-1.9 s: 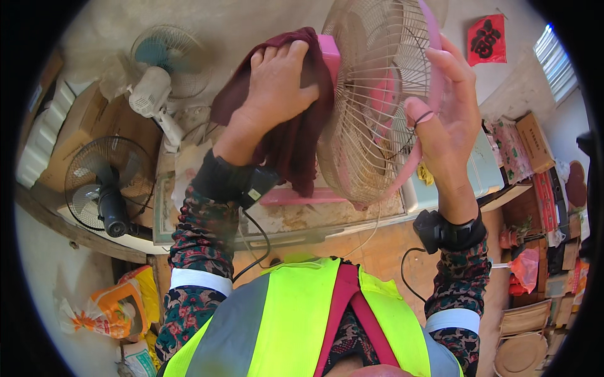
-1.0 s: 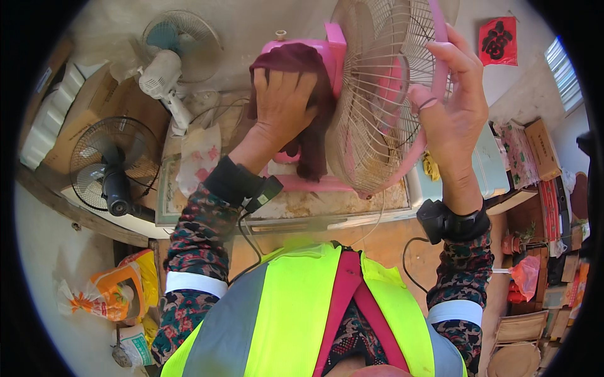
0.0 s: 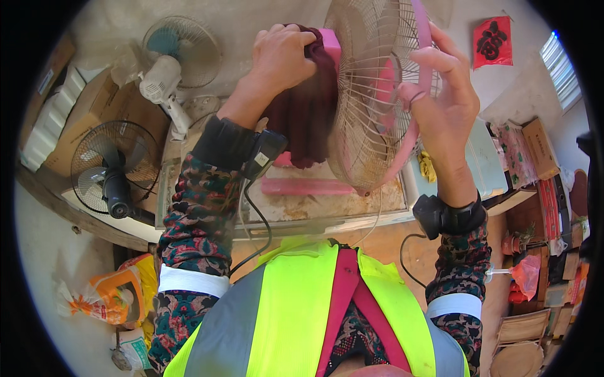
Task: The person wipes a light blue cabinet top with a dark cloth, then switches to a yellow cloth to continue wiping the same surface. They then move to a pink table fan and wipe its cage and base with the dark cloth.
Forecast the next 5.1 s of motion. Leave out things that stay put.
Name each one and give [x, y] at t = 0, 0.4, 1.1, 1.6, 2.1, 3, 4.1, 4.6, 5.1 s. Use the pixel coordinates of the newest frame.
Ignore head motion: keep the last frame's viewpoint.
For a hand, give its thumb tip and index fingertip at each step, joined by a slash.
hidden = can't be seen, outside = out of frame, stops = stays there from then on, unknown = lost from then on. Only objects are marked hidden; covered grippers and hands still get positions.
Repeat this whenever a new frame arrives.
dark maroon cloth: [304, 104] [305, 105] [302, 116] [303, 103] [279, 103] [276, 92] [285, 98] [290, 106] [293, 116]
pink table fan: [351, 94] [351, 95] [346, 89] [350, 91] [333, 85] [335, 81] [350, 96] [346, 111] [356, 117]
left hand: [305, 55]/[312, 41] [306, 55]/[315, 39] [313, 82]/[316, 56] [305, 94]/[290, 71] [282, 66]/[273, 37] [282, 41]/[290, 41] [278, 64]/[282, 52] [278, 70]/[290, 75] [282, 87]/[287, 78]
right hand: [408, 87]/[412, 53] [418, 84]/[414, 55] [410, 78]/[415, 52] [422, 87]/[431, 52] [430, 93]/[440, 54] [423, 91]/[431, 57] [353, 206]/[371, 186] [316, 133]/[315, 125] [333, 110]/[325, 105]

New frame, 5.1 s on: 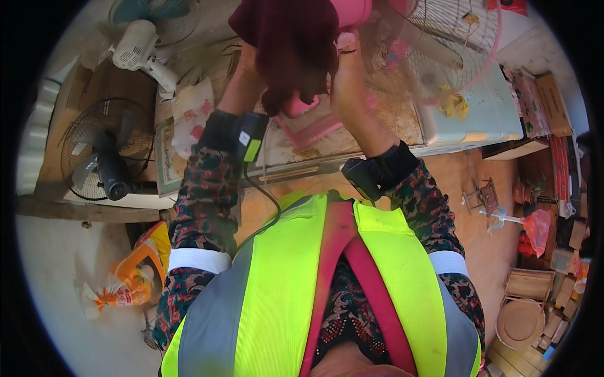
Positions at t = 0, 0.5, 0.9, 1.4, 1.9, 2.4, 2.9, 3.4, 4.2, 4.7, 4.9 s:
dark maroon cloth: [291, 47] [371, 60] [344, 72] [289, 13] [326, 41] [329, 55] [322, 69] [307, 61] [303, 57] [312, 88] [314, 101]
pink table fan: [368, 42] [359, 4] outside [355, 5] [360, 4] outside [355, 3] [353, 6] stops
left hand: [273, 17]/[278, 8] [348, 68]/[331, 48] [286, 67]/[288, 58] outside [347, 2]/[338, 1] [402, 18]/outside [352, 6]/[327, 2] outside [309, 5]/outside [307, 36]/[314, 1] [313, 59]/[316, 37]
right hand: [339, 34]/[328, 31] [400, 25]/[356, 26] [392, 82]/[390, 79] [374, 45]/[406, 9] [340, 58]/[382, 2] [336, 58]/[362, 10] [340, 57]/[364, 15] [351, 55]/[375, 19] [347, 49]/[367, 13] [351, 53]/[374, 19] [353, 52]/[377, 19]

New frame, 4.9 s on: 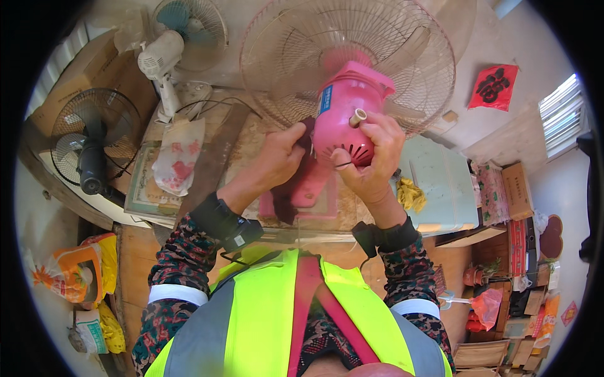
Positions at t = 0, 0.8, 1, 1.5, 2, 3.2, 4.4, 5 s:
dark maroon cloth: [291, 179] [307, 157] [307, 167] [291, 149] [314, 163] [333, 120] [317, 193] [349, 220]
pink table fan: [345, 106] [346, 107] [347, 103] [349, 107] [348, 107] [343, 103] [350, 116] [354, 123]
left hand: [301, 143]/[310, 124] [304, 152]/[321, 137] [307, 150]/[323, 134] [317, 115]/[345, 103] [310, 149]/[323, 138] [347, 130]/[359, 101] [302, 119]/[329, 114] [338, 178]/[363, 185]
right hand: [335, 148]/[363, 127] [336, 153]/[367, 128] [342, 152]/[370, 127] [332, 152]/[361, 127] [338, 149]/[364, 124] [371, 140]/[371, 121] [378, 133]/[370, 114] [379, 142]/[379, 120]

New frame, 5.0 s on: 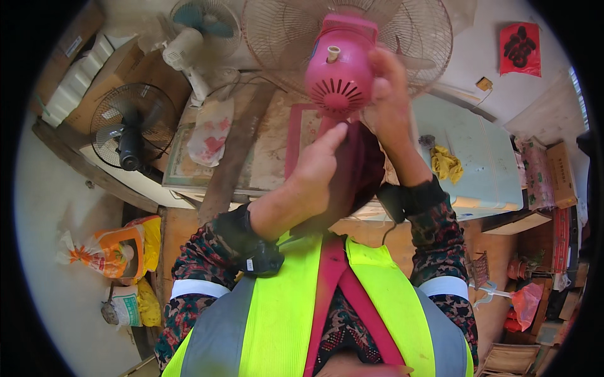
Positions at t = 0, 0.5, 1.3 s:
dark maroon cloth: [357, 170] [405, 158] [368, 56]
left hand: [340, 125]/[369, 132] [389, 125]/[418, 129] [346, 108]/[321, 47]
right hand: [376, 84]/[373, 64] [348, 207]/[378, 169] [377, 51]/[380, 29]

